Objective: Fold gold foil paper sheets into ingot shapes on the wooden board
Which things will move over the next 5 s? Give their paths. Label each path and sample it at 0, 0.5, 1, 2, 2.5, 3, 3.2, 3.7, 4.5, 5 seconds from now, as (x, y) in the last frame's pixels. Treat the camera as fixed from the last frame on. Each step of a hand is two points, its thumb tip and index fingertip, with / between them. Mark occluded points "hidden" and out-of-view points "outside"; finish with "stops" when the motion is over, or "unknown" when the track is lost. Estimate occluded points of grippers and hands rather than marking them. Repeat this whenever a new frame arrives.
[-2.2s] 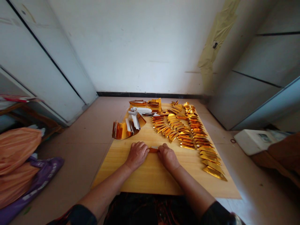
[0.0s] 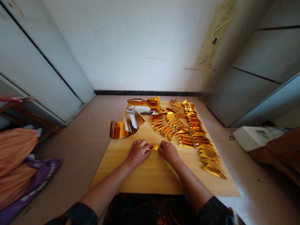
left hand: (151, 151)/(152, 146) (151, 150)/(151, 147) (151, 150)/(149, 148) (149, 147)/(147, 151) (148, 147)/(150, 147) (154, 150)/(154, 149) (155, 145)/(155, 149) (154, 144)/(157, 145) (155, 145)/(157, 141) (154, 144)/(157, 141)
right hand: (160, 148)/(161, 148) (157, 148)/(157, 148) (156, 148)/(157, 149) (156, 146)/(157, 150) (157, 146)/(156, 148) (156, 144)/(158, 141) (155, 146)/(157, 142) (155, 143)/(158, 145) stops

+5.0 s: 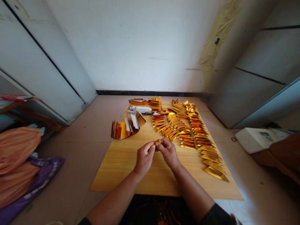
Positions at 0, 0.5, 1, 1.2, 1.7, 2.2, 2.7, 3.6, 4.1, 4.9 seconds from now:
left hand: (155, 145)/(158, 142) (156, 146)/(160, 144) (158, 148)/(160, 149) (156, 148)/(159, 147) (158, 151)/(161, 152) (155, 148)/(158, 145) (152, 152)/(154, 144) (150, 150)/(150, 149) (151, 151)/(150, 148) (152, 151)/(150, 156)
right hand: (156, 143)/(158, 146) (157, 144)/(161, 145) (158, 146)/(158, 144) (156, 147)/(157, 145) (160, 146)/(160, 147) (159, 143)/(161, 145) (162, 141)/(163, 144) (160, 142)/(161, 145) (161, 144)/(161, 146) (159, 153)/(160, 156)

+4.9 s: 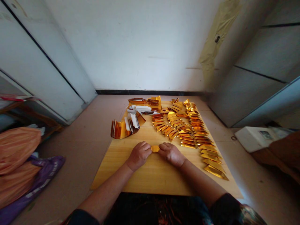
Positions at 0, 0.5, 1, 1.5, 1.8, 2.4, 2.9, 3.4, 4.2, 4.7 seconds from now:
left hand: (152, 151)/(149, 155) (149, 159)/(152, 154) (150, 158)/(151, 158) (152, 151)/(152, 153) (152, 150)/(151, 153) (153, 149)/(151, 153) (151, 148)/(151, 151) (150, 148)/(151, 150) (150, 148)/(150, 149) (150, 148)/(151, 148)
right hand: (159, 152)/(160, 155) (162, 156)/(161, 157) (154, 150)/(153, 151) (161, 151)/(159, 152) (160, 150)/(159, 152) (158, 150)/(159, 151) (158, 150)/(158, 151) (157, 148)/(158, 149) (160, 148)/(160, 148) (161, 146)/(161, 148)

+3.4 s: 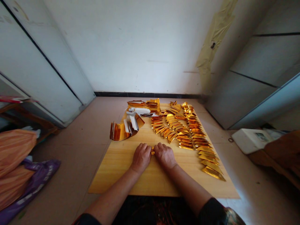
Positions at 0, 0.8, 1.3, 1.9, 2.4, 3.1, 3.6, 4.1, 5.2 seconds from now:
folded gold foil ingot: (153, 151) (154, 150) (154, 149) (154, 151) (155, 152) (155, 152) (156, 151) (189, 126) (188, 118)
left hand: (149, 150)/(150, 153) (149, 150)/(149, 151) (149, 150)/(150, 150) (150, 153)/(151, 149) (151, 155)/(151, 150) (150, 154)/(151, 149) (152, 153)/(153, 148) (152, 152)/(150, 143) (150, 153)/(150, 146)
right hand: (156, 150)/(156, 151) (159, 150)/(159, 151) (160, 148)/(160, 150) (159, 152)/(159, 151) (160, 155)/(158, 151) (163, 155)/(161, 154) (162, 151)/(162, 154) (188, 126)/(187, 128) (186, 120)/(187, 121)

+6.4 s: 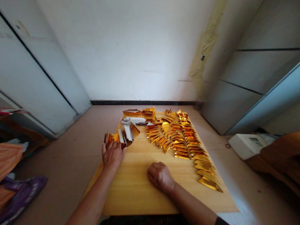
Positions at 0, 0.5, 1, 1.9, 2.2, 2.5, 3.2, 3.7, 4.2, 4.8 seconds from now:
gold foil sheet with white back: hidden hidden hidden (145, 160) (150, 168) (150, 171) (154, 170) (154, 168) (153, 164) (151, 162)
left hand: (125, 148)/(123, 145) (120, 148)/(124, 146) (118, 147)/(120, 147) (139, 156)/(138, 154) (147, 160)/(143, 150) (149, 157)/(144, 145) (152, 162)/(157, 160) (154, 186)/(158, 175) (151, 173)/(152, 178) (143, 162)/(145, 152)
right hand: (150, 172)/(150, 176) (155, 163)/(155, 165) (155, 161)/(157, 164) (157, 156)/(156, 146) (156, 166)/(154, 155) (157, 172)/(155, 156) (163, 173)/(158, 170) (163, 174)/(159, 171) (161, 169)/(159, 170) (158, 155)/(158, 157)

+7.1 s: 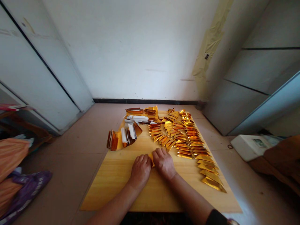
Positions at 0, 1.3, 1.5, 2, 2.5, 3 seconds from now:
left hand: (149, 162)/(150, 163) (147, 164)/(151, 159) (150, 167)/(151, 160) (148, 165)/(150, 162) (147, 161)/(149, 162) (147, 157)/(148, 151)
right hand: (154, 157)/(155, 158) (158, 166)/(160, 168) (157, 166)/(159, 167) (156, 163)/(159, 165) (159, 161)/(157, 161) (160, 156)/(158, 152)

